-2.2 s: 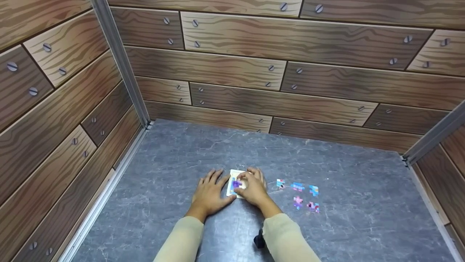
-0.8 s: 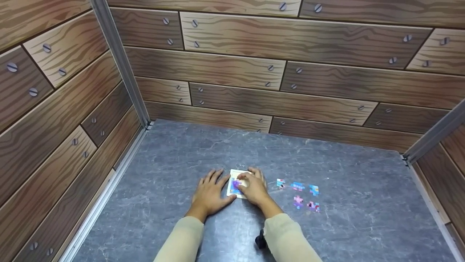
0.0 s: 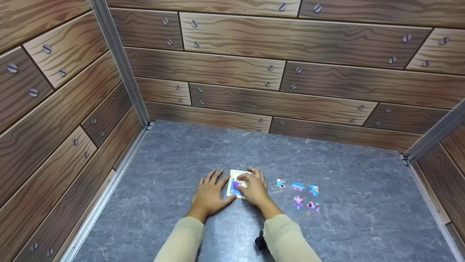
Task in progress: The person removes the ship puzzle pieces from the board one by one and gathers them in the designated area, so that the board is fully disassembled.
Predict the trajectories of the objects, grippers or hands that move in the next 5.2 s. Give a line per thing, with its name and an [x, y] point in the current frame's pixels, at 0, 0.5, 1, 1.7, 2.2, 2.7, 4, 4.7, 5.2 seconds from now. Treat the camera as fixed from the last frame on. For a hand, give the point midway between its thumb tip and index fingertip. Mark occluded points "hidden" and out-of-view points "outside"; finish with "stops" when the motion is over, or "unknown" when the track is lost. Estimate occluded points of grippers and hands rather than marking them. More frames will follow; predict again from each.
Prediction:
purple side puzzle piece: [237, 184] [237, 184] [236, 185] [235, 186] [235, 185] [236, 184] [281, 193] [281, 199] [281, 198]
right hand: [245, 185] [245, 185] [244, 186] [243, 186] [243, 186] [244, 185] [288, 195] [288, 201] [287, 200]

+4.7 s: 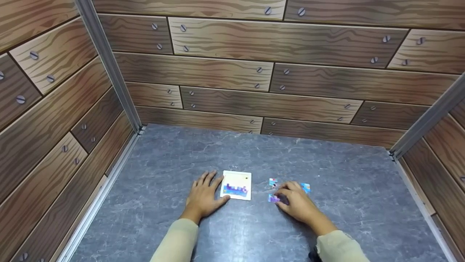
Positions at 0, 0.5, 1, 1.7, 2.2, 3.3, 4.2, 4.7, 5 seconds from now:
pink and blue corner puzzle piece: [243, 191] [243, 191] [243, 191] [243, 191] [243, 190] [243, 190] [249, 189] [270, 192] [282, 198]
right hand: [280, 200] [279, 199] [277, 197] [249, 192] [249, 193] [248, 194] [254, 191] [275, 192] [287, 198]

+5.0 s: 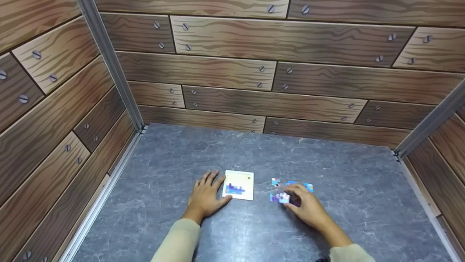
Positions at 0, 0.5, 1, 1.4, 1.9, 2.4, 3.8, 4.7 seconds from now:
pink and blue corner puzzle piece: [284, 198] [306, 206] [313, 215] [311, 220] [312, 220] [311, 221] hidden [311, 221]
right hand: [289, 198] [309, 207] [315, 216] [313, 221] [313, 221] [312, 222] [282, 187] [245, 194]

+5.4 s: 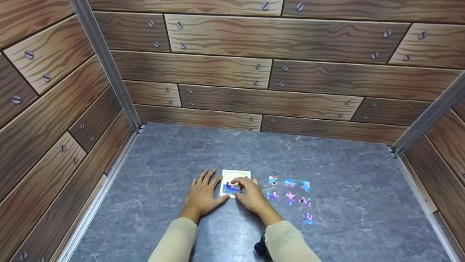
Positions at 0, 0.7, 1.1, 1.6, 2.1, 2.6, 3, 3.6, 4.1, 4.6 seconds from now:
blue edge puzzle piece: [237, 189] [236, 189] [236, 189] [236, 190] [238, 190] [243, 191] [259, 201] [284, 213] [291, 216] [290, 215]
right hand: [241, 191] [240, 189] [239, 190] [242, 191] [245, 194] [251, 193] [265, 203] [289, 213] [296, 218] [296, 218]

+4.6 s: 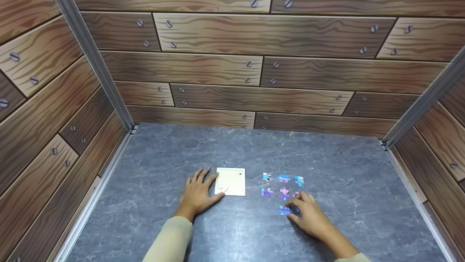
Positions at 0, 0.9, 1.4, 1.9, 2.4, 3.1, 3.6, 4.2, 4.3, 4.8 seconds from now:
blue and purple corner puzzle piece: [222, 187] [222, 187] [222, 187] [225, 185] [229, 184] [235, 183] stops
right hand: [290, 213] [240, 186] [229, 186] [231, 186] [234, 185] [240, 185] [246, 185] [242, 186] stops

